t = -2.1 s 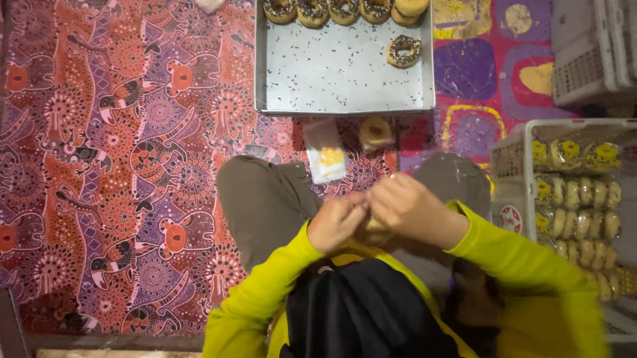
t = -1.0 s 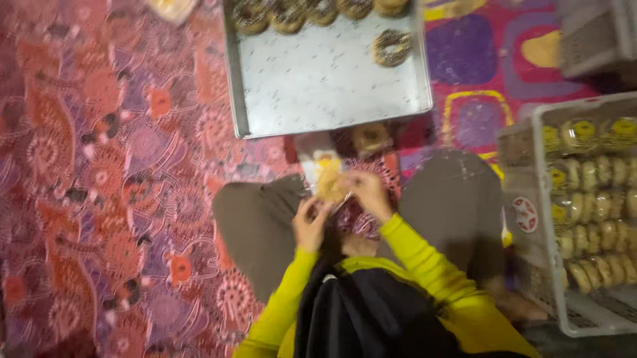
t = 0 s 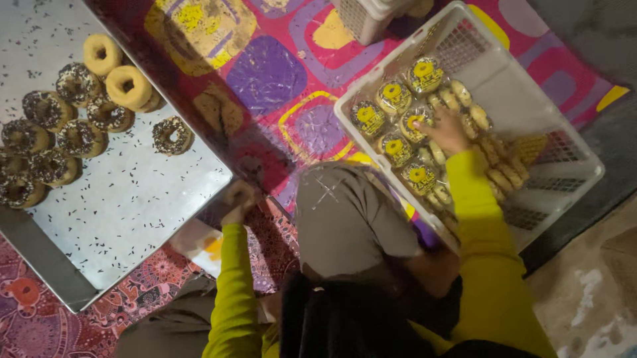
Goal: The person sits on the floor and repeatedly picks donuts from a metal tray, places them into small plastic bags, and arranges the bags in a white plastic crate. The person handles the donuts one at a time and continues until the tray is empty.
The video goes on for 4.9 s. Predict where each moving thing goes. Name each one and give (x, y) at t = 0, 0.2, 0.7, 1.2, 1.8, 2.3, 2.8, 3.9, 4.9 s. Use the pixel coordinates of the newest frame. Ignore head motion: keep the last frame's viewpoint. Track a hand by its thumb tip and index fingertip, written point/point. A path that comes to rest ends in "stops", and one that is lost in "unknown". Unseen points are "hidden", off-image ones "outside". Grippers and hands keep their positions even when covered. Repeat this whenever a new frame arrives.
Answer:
bagged donut: (417, 122) (422, 135) stops
bagged donut: (240, 193) (309, 211) (435, 105) hidden hidden hidden hidden (460, 115) (460, 115)
plain-looking golden donut: (127, 87) (127, 87) (127, 87) (127, 87) (127, 87) (127, 87) (102, 74) (213, 357) outside
clear bag with yellow logo: hidden hidden hidden hidden (221, 253) (156, 277) (130, 263) (211, 357) outside
left hand: (241, 198)/(229, 191) (298, 203)/(305, 195) (210, 249)/(228, 239) (197, 247)/(179, 256) (230, 251)/(198, 239) (162, 289)/(162, 277) (109, 265)/(129, 237) (209, 322)/(219, 311) outside
right hand: (412, 127)/(425, 107) (375, 197)/(374, 173) (430, 112)/(433, 105) (219, 235)/(230, 226) (225, 244)/(223, 232) (181, 305)/(164, 288) (148, 102)/(149, 91) (199, 345)/(182, 339) (205, 337)/(208, 329)

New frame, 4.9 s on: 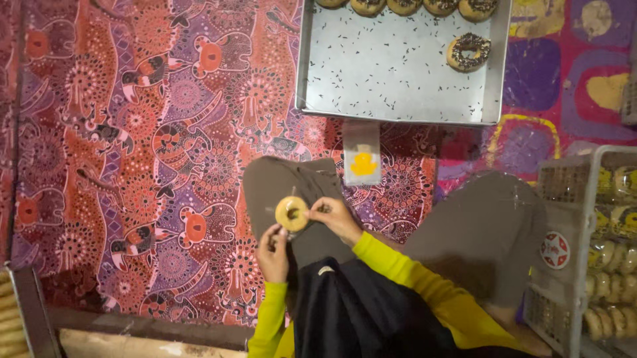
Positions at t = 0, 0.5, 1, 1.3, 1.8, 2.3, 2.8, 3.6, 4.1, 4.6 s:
plain-looking golden donut: (293, 213) (409, 147) (409, 147) (409, 147) (409, 147) (409, 147) (409, 147) (409, 147) hidden hidden
chocolate sprinkle donut: (468, 53) (468, 53) (468, 53) (468, 53) (408, 144) (410, 193) (374, 194) (333, 196) (414, 150) (414, 150)
clear bag with yellow logo: (293, 213) (409, 147) (409, 147) (409, 147) (409, 147) (409, 147) (409, 147) (409, 147) hidden hidden
clear bag with yellow logo: (362, 159) (358, 169) (350, 158) (334, 136) (394, 135) (414, 197) (374, 196) (333, 196) (414, 150) (414, 150)
clear bag with yellow logo: hidden hidden hidden hidden hidden hidden (358, 161) (358, 161) (360, 171) (282, 156)
left hand: (285, 226)/(283, 220) (349, 174)/(340, 135) (321, 153)/(331, 147) (314, 128)/(337, 119) (372, 127)/(377, 113) (395, 189)/(394, 168) (414, 278)/(425, 268) (317, 224)/(311, 209) (349, 179)/(341, 140) (268, 152)/(285, 141)
right hand: (308, 211)/(311, 207) (374, 141)/(380, 136) (358, 188)/(353, 152) (459, 79)/outside (414, 171)/(486, 119) (428, 181)/(422, 169) (431, 246)/(420, 225) (349, 193)/(349, 183) (344, 155)/(345, 149) (347, 113)/(347, 94)

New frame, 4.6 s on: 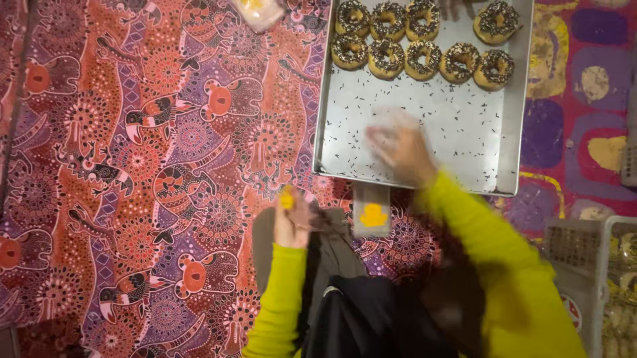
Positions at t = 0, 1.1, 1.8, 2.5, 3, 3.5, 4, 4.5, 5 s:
chocolate sprinkle donut: (386, 59) (428, 263) (424, 354) (377, 216) (426, 197) stops
chocolate sprinkle donut: (349, 52) (349, 52) (349, 52) (349, 52) (349, 52) (349, 52) (371, 192) (388, 226) (418, 327)
clear bag with yellow logo: (295, 204) (423, 266) (425, 356) (377, 216) (426, 197) stops
clear bag with yellow logo: hidden hidden (404, 262) (383, 229) (374, 215) (282, 202) (323, 173) (391, 228) (426, 340)
left hand: (279, 197)/(298, 187) (394, 239)/(408, 229) (411, 317)/(433, 308) (345, 264)/(332, 236) (356, 215)/(348, 180) (264, 194)/(285, 183) (301, 168)/(314, 152) (383, 220)/(361, 191) (426, 328)/(431, 317)
right hand: (363, 166)/(364, 149) (435, 249)/(430, 240) (404, 331)/(397, 322) (394, 216)/(397, 210) (346, 193)/(347, 190) (334, 160)/(342, 138) (361, 204)/(407, 146) (405, 234)/(423, 220) (466, 305)/(468, 282)

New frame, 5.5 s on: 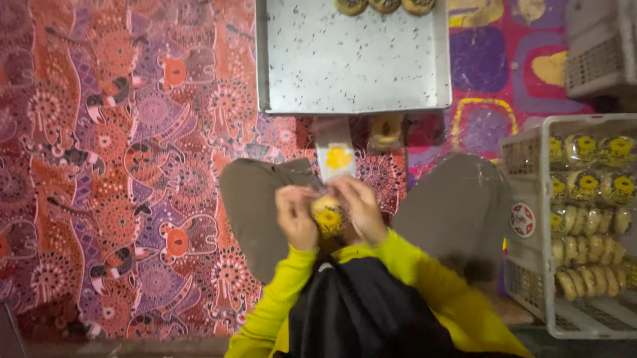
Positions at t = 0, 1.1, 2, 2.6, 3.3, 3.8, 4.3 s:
chocolate sprinkle donut: (327, 215) (495, 221) (585, 213) stops
chocolate sprinkle donut: (418, 4) (418, 4) (418, 4) (418, 4) (418, 4) (397, 50) (347, 145)
clear bag with yellow logo: (327, 215) (504, 219) (585, 213) stops
clear bag with yellow logo: (336, 154) (336, 154) (336, 154) (336, 154) (285, 151) (290, 109) (326, 134)
left hand: (299, 196)/(307, 198) (390, 168)/(387, 160) (437, 161)/(442, 179) (325, 150)/(310, 119) (268, 143)/(282, 139) (269, 110)/(290, 98) (330, 129)/(319, 114)
right hand: (339, 189)/(330, 188) (500, 239)/(509, 209) (612, 218)/(619, 206) (371, 137)/(369, 127) (336, 143)/(321, 130) (385, 75)/outside (347, 161)/(385, 96)

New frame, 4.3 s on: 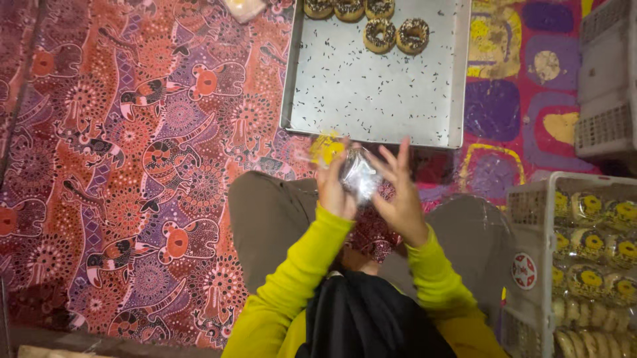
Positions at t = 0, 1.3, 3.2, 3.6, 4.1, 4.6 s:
chocolate sprinkle donut: (358, 174) (330, 225) hidden hidden hidden hidden
chocolate sprinkle donut: (412, 36) (412, 36) (412, 36) (390, 124) (351, 161) (386, 253)
clear bag with yellow logo: (340, 161) (330, 225) hidden hidden hidden hidden
clear bag with yellow logo: (340, 169) (340, 169) (301, 166) (322, 131) (349, 159) (379, 242)
left hand: (344, 157)/(335, 141) (305, 207)/(311, 208) (281, 155)/(299, 150) (300, 122)/(322, 110) (355, 162)/(346, 147) (373, 238)/(364, 193)
right hand: (357, 188)/(399, 134) (339, 203)/(332, 206) (391, 75)/(416, 16) (397, 141)/(450, 87) (377, 192)/(406, 163) (390, 202)/(388, 206)

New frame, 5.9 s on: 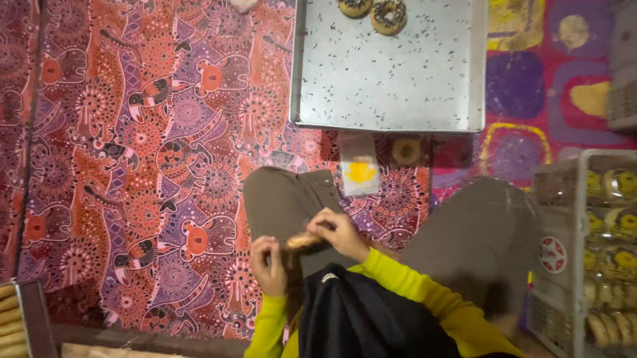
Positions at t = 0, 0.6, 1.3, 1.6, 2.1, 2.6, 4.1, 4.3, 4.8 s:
chocolate sprinkle donut: (303, 242) (300, 194) (409, 140) (409, 140) (409, 140) (409, 140) (409, 140) (409, 140) hidden
chocolate sprinkle donut: (388, 16) (388, 16) (388, 16) (388, 16) (389, 46) (360, 144) (295, 209) (353, 181) (363, 161)
clear bag with yellow logo: (303, 242) (299, 194) (409, 140) (409, 140) (409, 140) (409, 140) (409, 140) (409, 140) hidden
clear bag with yellow logo: (359, 167) (359, 167) (356, 168) (334, 164) (304, 121) (352, 139) (295, 209) (354, 181) (366, 160)
left hand: (275, 241)/(273, 243) (296, 212)/(294, 204) (350, 168)/(340, 132) (313, 150)/(332, 145) (286, 112)/(302, 97) (347, 141)/(353, 125) (286, 224)/(280, 220) (342, 195)/(338, 187) (373, 161)/(371, 153)
right hand: (308, 223)/(307, 224) (323, 194)/(324, 185) (345, 128)/(356, 112) (338, 198)/(325, 164) (384, 61)/outside (365, 180)/(409, 131) (314, 207)/(312, 202) (369, 183)/(368, 173) (416, 192)/(424, 163)

